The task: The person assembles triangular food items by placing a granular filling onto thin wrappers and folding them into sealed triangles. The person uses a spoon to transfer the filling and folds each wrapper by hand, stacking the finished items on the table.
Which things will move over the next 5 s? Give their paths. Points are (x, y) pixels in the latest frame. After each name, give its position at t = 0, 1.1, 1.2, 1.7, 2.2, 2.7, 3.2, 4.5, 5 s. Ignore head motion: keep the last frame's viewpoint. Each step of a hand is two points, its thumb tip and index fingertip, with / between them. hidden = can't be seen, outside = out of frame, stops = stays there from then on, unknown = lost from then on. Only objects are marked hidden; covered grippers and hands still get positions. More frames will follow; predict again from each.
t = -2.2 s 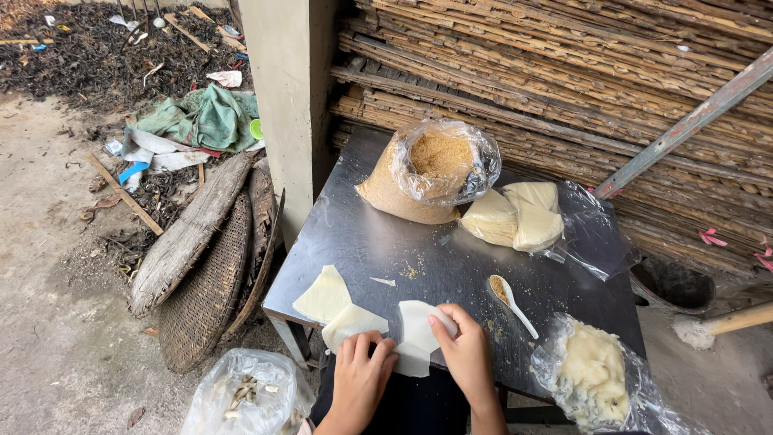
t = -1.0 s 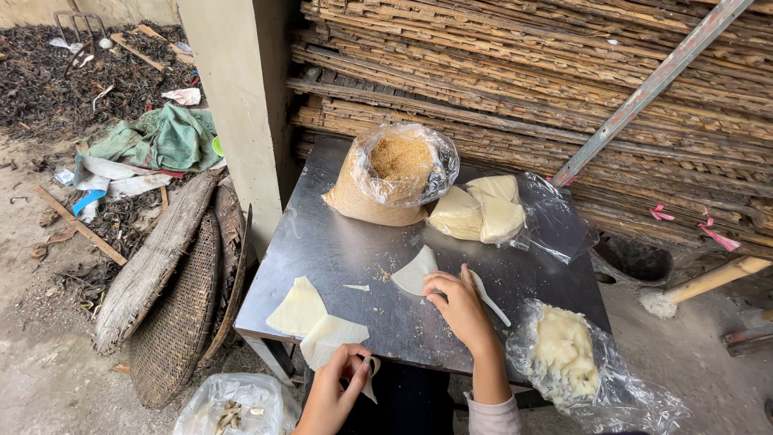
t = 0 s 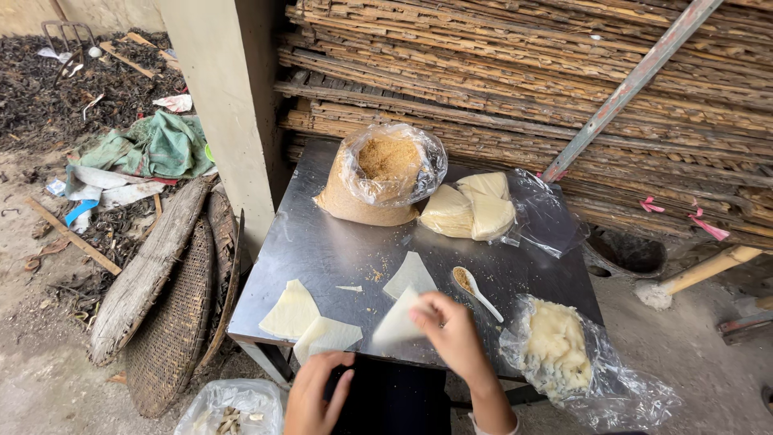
thin triangular wrapper: (397, 320) (417, 287) stops
thin triangular wrapper: (326, 338) (359, 358) (378, 351) (427, 309) (411, 302) (415, 305) (421, 299) (411, 316) (411, 309)
left hand: (347, 371)/(343, 352) (363, 368)/(361, 338) (364, 360)/(358, 325) (374, 360)/(374, 341) (393, 338)/(396, 323) (395, 333)/(391, 307) (403, 316)/(403, 305) (401, 340)/(403, 330) (326, 334)/(322, 315)
right hand: (410, 314)/(411, 310) (374, 365)/(378, 350) (385, 352)/(387, 349) (436, 311)/(439, 311) (420, 317)/(420, 308) (424, 330)/(424, 317) (444, 313)/(438, 296) (432, 324)/(437, 313) (434, 348)/(437, 339)

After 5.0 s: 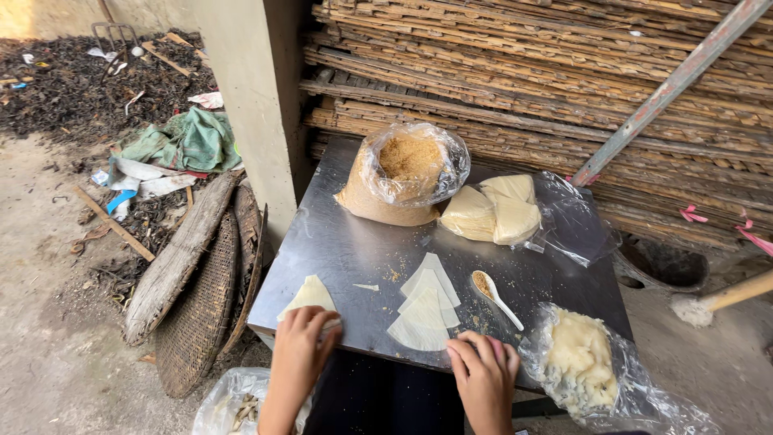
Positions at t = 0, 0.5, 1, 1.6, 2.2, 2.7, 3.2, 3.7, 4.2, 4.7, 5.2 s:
thin triangular wrapper: (310, 298) (312, 302) (392, 373) (419, 336) (426, 340) stops
left hand: (339, 331)/(336, 312) (307, 310)/(307, 307) (385, 375)/(385, 366) (388, 374)/(392, 348) (392, 360)/(393, 350) (395, 360)/(390, 353) (398, 365)/(393, 350) (404, 355)/(397, 341) (425, 340)/(416, 303) (431, 346)/(411, 293) (431, 346)/(407, 293)
right hand: (448, 351)/(451, 342) (448, 359)/(449, 349) (402, 380)/(404, 373) (422, 362)/(422, 352) (449, 372)/(460, 339) (580, 406)/(584, 364) (572, 398)/(570, 356) (573, 396)/(569, 369) (491, 367)/(466, 343) (458, 336)/(434, 303) (453, 338)/(427, 304)

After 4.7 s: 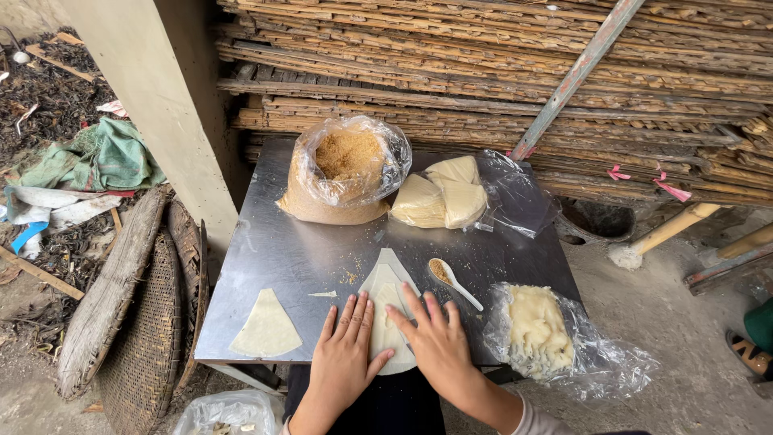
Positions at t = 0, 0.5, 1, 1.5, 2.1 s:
right hand: (419, 334)/(391, 306) (415, 337)/(385, 307) (409, 334)/(388, 307) (411, 338)/(386, 309) (401, 341)/(388, 308)

